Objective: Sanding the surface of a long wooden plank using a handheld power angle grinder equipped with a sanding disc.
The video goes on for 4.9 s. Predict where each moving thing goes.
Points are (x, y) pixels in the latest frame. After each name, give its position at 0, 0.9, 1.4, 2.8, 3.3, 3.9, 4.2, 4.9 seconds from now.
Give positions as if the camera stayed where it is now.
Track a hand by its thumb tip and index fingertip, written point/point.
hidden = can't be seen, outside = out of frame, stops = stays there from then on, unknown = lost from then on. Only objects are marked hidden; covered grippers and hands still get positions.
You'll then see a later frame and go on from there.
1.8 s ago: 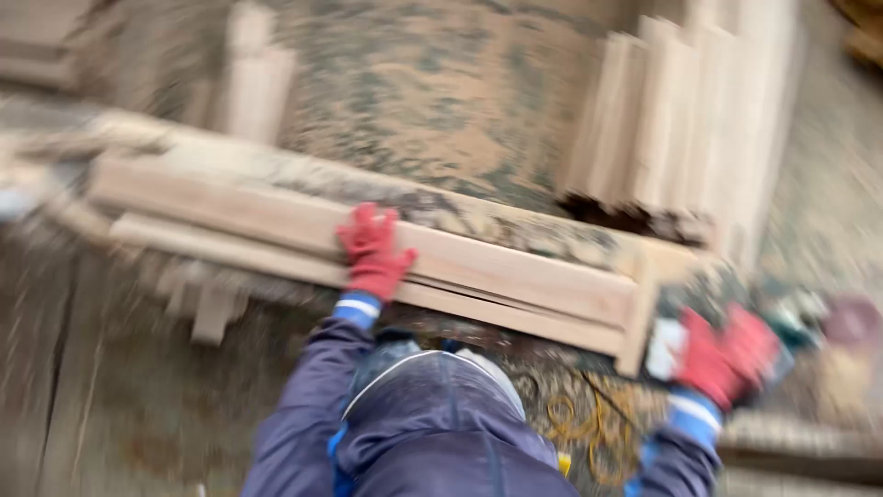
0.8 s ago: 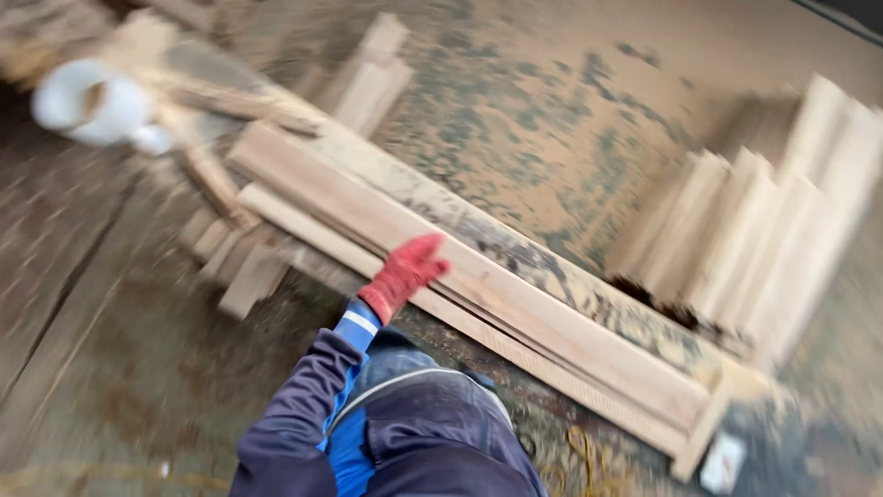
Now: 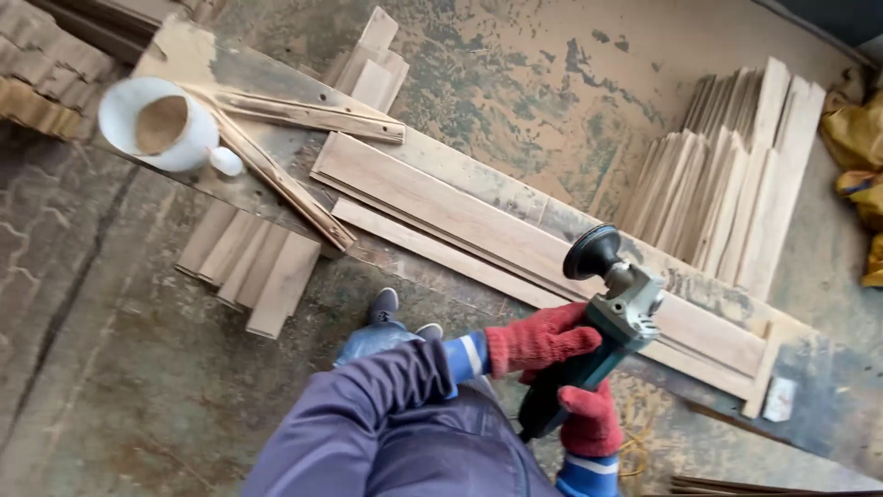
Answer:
teal angle grinder with sanding disc: (596, 345) (521, 306) (471, 228) (439, 186) (411, 162) (390, 164) (407, 151) (415, 160)
left hand: (593, 342)/(606, 328) (524, 330)/(535, 299) (475, 242)/(483, 230) (447, 193)/(454, 185) (432, 171)/(429, 166) (406, 165)/(410, 172) (429, 157)/(425, 156) (441, 165)/(435, 161)
right hand: (568, 402)/(556, 361) (492, 355)/(509, 329) (427, 283)/(442, 277) (405, 233)/(419, 232) (368, 204)/(393, 210) (355, 208)/(382, 211) (364, 192)/(390, 197) (376, 200)/(402, 205)

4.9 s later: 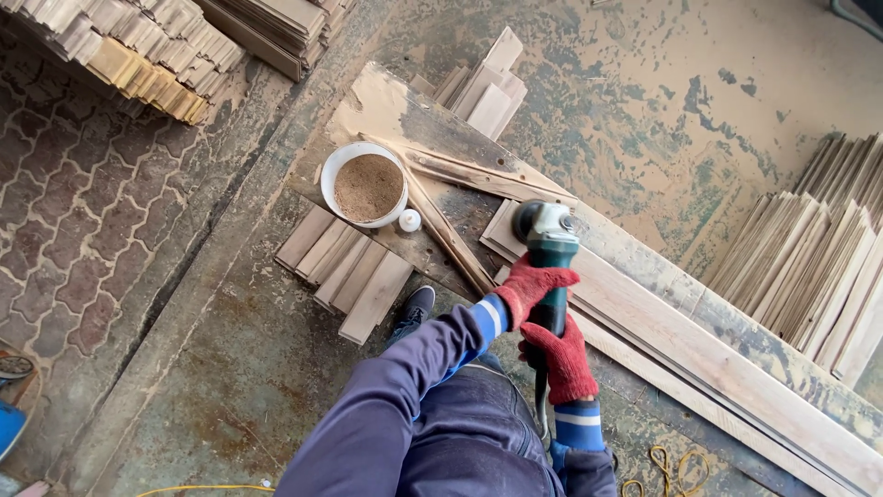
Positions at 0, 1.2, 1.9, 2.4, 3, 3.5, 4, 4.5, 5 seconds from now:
teal angle grinder with sanding disc: (549, 269) (561, 287) (616, 327) (624, 343) (523, 279) (594, 323) (542, 292) (521, 284) (521, 272)
left hand: (578, 277)/(558, 261) (587, 302)/(569, 279) (636, 344)/(619, 319) (643, 366)/(635, 347) (542, 294)/(535, 276) (619, 341)/(599, 317) (568, 302)/(548, 285) (545, 297)/(532, 279) (545, 284)/(534, 271)
right hand: (520, 324)/(538, 320) (520, 337)/(539, 334) (574, 369)/(588, 370) (578, 391)/(581, 382) (502, 342)/(510, 330) (552, 372)/(569, 371) (518, 355)/(536, 347) (509, 351)/(516, 335) (512, 339)/(520, 323)

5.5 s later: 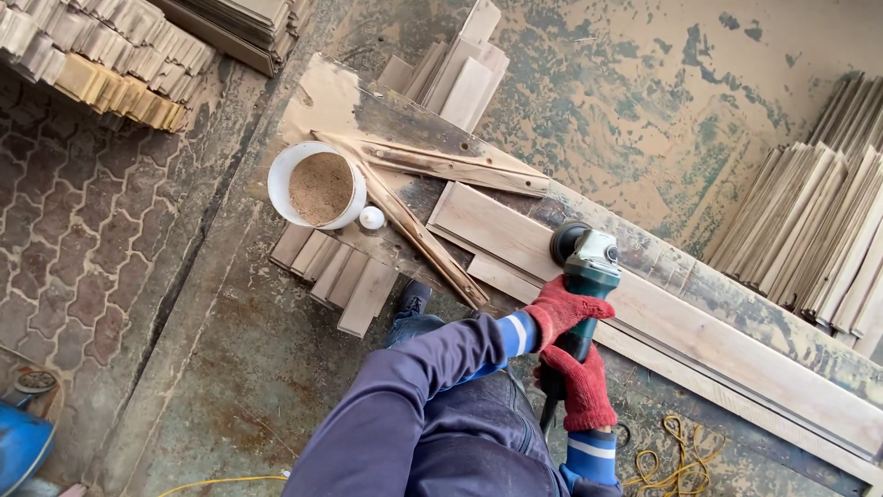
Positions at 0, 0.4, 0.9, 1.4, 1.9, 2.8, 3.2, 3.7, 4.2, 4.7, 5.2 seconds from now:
teal angle grinder with sanding disc: (584, 295) (508, 252) (542, 270) (600, 322) (503, 285) (597, 335) (592, 333) (501, 276) (547, 277) (619, 318) (519, 261)
left hand: (603, 310)/(592, 293) (535, 259)/(516, 242) (567, 281)/(548, 263) (622, 344)/(611, 325) (526, 299)/(516, 281) (617, 356)/(606, 334) (609, 354)/(599, 332) (536, 288)/(516, 269) (576, 291)/(558, 271) (640, 337)/(627, 319) (543, 274)/(525, 255)
right hand: (548, 351)/(556, 341) (486, 316)/(507, 306) (509, 332)/(530, 326) (559, 373)/(562, 366) (487, 353)/(498, 339) (556, 390)/(563, 378) (550, 386)/(558, 377) (478, 343)/(502, 327) (521, 341)/(536, 333) (578, 373)/(584, 365) (488, 328)/(509, 320)

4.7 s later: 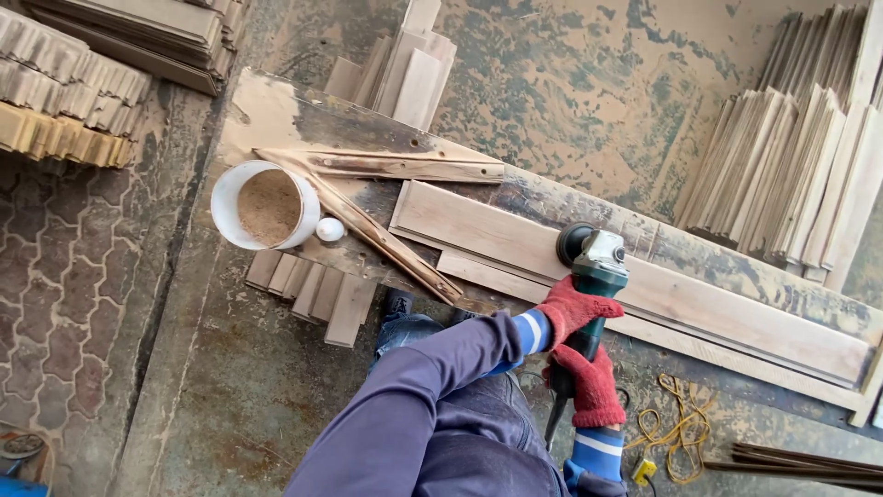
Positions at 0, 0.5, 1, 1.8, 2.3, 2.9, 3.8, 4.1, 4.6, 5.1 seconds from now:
teal angle grinder with sanding disc: (592, 294) (487, 251) (480, 257) (485, 276) (504, 277) (534, 274) (592, 302) (564, 299) (448, 262) (573, 294)
left hand: (613, 311)/(600, 294) (511, 261)/(493, 244) (508, 269)/(492, 253) (507, 288)/(498, 271) (528, 290)/(517, 271) (557, 288)/(546, 272) (612, 321)/(601, 301) (583, 316)/(571, 300) (475, 267)/(458, 251) (599, 311)/(578, 287)
right hand: (559, 354)/(564, 344) (463, 321)/(484, 311) (457, 330)/(482, 317) (470, 343)/(480, 330) (484, 346)/(499, 332) (513, 338)/(520, 329) (555, 355)/(556, 348) (533, 359)/(537, 350) (432, 335)/(453, 317) (534, 345)/(546, 343)

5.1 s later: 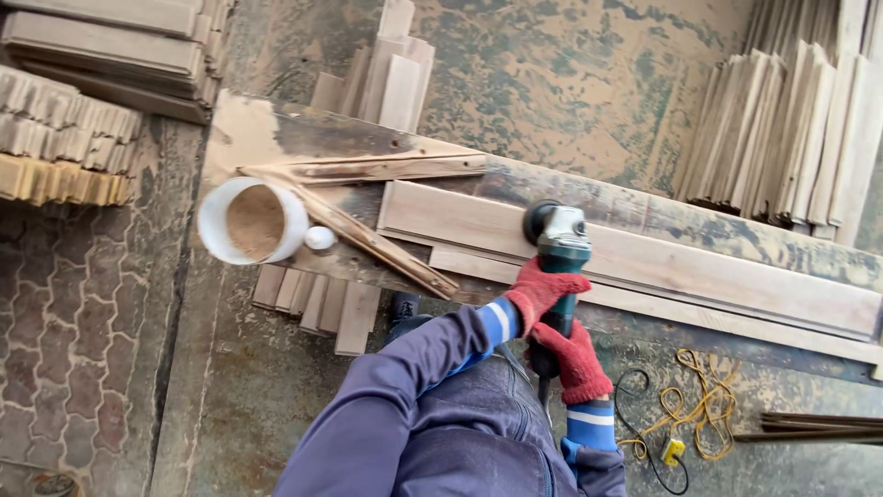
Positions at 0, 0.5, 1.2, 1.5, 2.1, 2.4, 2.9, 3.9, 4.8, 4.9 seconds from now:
teal angle grinder with sanding disc: (559, 272) (607, 295) (645, 294) (673, 298) (701, 309) (645, 297) (681, 298) (764, 398) (724, 341) (687, 327)
long wide wooden plank: (624, 260) (624, 260) (624, 260) (624, 260) (624, 260) (624, 260) (624, 260) (614, 245) (616, 258) (616, 258)
left hand: (587, 286)/(565, 265) (636, 311)/(613, 286) (670, 305)/(641, 284) (691, 312)/(664, 289) (727, 328)/(693, 301) (681, 310)/(652, 293) (704, 317)/(673, 292) (681, 247)/(674, 222) (428, 248)/(421, 233) (394, 235)/(374, 225)
right hand: (524, 328)/(538, 324) (590, 332)/(591, 342) (623, 339)/(626, 341) (650, 342)/(650, 346) (671, 347)/(669, 353) (633, 348)/(637, 345) (650, 343)/(651, 345) (735, 424)/(732, 380) (705, 377)/(695, 334) (672, 360)/(661, 323)

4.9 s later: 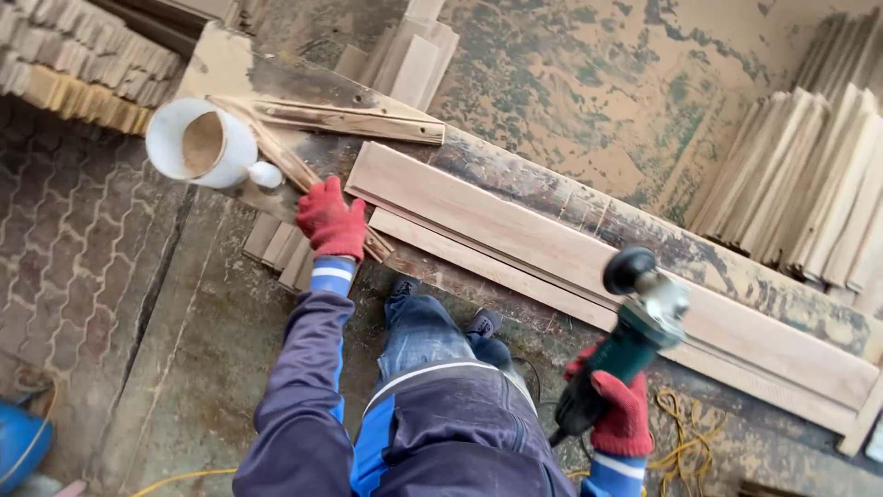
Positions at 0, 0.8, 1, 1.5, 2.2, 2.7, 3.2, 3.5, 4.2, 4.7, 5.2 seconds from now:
teal angle grinder with sanding disc: (624, 352) (524, 309) (545, 310) (510, 286) (503, 279) (542, 297) (482, 264) (575, 302) (517, 282) (446, 248) (538, 299)
left hand: (356, 204)/(336, 190) (501, 320)/(494, 294) (568, 342)/(560, 315) (535, 305)/(528, 289) (527, 291)/(520, 276) (564, 316)/(551, 292) (515, 276)/(498, 261) (602, 321)/(585, 297) (547, 291)/(531, 275) (481, 256)/(466, 246) (553, 311)/(549, 299)
right hand: (598, 383)/(601, 344) (489, 335)/(510, 324) (511, 336)/(526, 330) (472, 318)/(491, 305) (469, 312)/(485, 303) (496, 341)/(512, 336) (459, 329)/(480, 312) (529, 351)/(547, 343) (476, 338)/(496, 323) (426, 310)/(447, 291) (509, 351)/(515, 339)

